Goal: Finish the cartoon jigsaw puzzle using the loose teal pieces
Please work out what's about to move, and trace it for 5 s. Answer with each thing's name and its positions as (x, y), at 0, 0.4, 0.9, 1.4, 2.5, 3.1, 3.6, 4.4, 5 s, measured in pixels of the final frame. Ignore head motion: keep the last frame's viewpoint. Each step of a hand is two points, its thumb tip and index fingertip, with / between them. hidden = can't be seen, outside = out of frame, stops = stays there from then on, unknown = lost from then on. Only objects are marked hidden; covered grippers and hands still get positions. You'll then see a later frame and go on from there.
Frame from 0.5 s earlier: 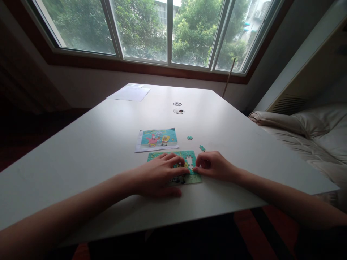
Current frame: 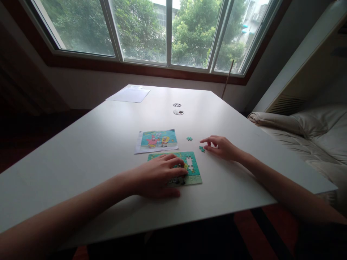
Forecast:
teal jigsaw piece: (202, 149) (201, 149) (198, 149) (189, 155) (193, 152) (194, 162) (193, 165) (191, 166) (190, 166)
left hand: (179, 195)/(188, 177) (179, 195)/(187, 177) (181, 162)/(181, 166) (189, 157)/(187, 161) (179, 172)/(180, 163) stops
right hand: (206, 148)/(200, 144) (204, 151)/(202, 149) (197, 150)/(199, 149) (192, 157)/(192, 153) (198, 156)/(197, 150) (196, 165)/(196, 160) (196, 169)/(196, 164) (194, 170)/(194, 164) (195, 170)/(193, 164)

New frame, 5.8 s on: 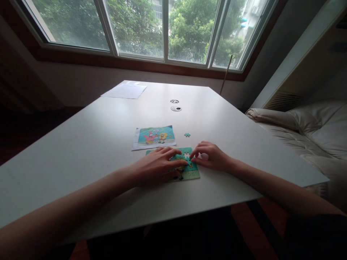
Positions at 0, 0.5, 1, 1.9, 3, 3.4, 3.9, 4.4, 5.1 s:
teal jigsaw piece: (187, 134) (187, 134) (187, 134) (187, 134) (190, 136) (188, 149) (184, 149) (182, 146) (184, 145)
left hand: (178, 172)/(188, 166) (178, 172)/(187, 166) (178, 173)/(188, 166) (178, 173)/(187, 166) (171, 157)/(173, 157) (175, 152)/(178, 154) (182, 152)/(181, 152) (177, 147)/(178, 149) (178, 147)/(178, 148)
right hand: (192, 161)/(191, 160) (191, 162)/(191, 160) (195, 163)/(192, 161) (196, 165)/(191, 165) (192, 139)/(193, 137) (192, 148)/(190, 146) (187, 151)/(186, 146) (189, 144)/(188, 143) (189, 147)/(189, 147)

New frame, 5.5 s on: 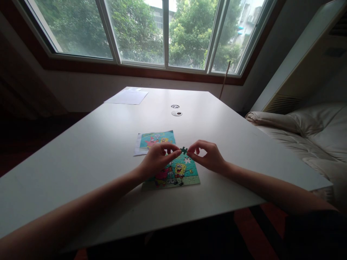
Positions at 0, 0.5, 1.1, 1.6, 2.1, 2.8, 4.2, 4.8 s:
teal jigsaw piece: (184, 150) (183, 152) (185, 152) (183, 152) (186, 149) (187, 160) (187, 161) hidden
left hand: (181, 152)/(180, 154) (181, 152)/(180, 155) (183, 156)/(183, 157) (182, 154)/(181, 156) (176, 151)/(178, 153) (178, 165)/(185, 163) (179, 166)/(185, 163) (161, 169)/(169, 151)
right hand: (189, 154)/(190, 154) (189, 155)/(184, 147) (187, 157)/(188, 151) (188, 154)/(188, 153) (192, 152)/(191, 150) (192, 161)/(193, 160) (191, 159)/(192, 158) (197, 157)/(195, 154)

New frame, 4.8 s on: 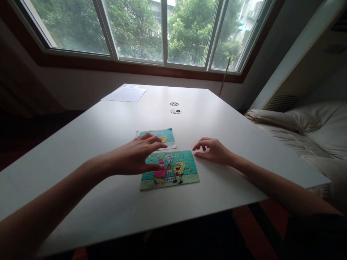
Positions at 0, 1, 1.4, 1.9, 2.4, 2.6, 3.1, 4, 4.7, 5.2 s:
cartoon reference picture sheet: (155, 139) (155, 139) (155, 139) (155, 139) (156, 140) (164, 140) (170, 141) stops
left hand: (160, 168)/(168, 149) (138, 180)/(151, 161) (139, 180)/(151, 161) (136, 166)/(145, 151) (139, 148)/(140, 135) (148, 147)/(148, 136) (154, 148)/(154, 135) stops
right hand: (196, 155)/(194, 152) (199, 168)/(189, 159) (200, 168)/(191, 159) (200, 168)/(192, 161) (201, 158)/(195, 153) (200, 154)/(194, 150) (195, 163)/(191, 156) (195, 154)/(188, 148) stops

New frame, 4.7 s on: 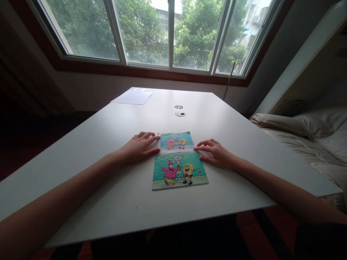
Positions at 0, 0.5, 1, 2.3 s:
left hand: (160, 150)/(160, 138) (159, 150)/(160, 137) (156, 154)/(157, 140) (157, 160)/(156, 141)

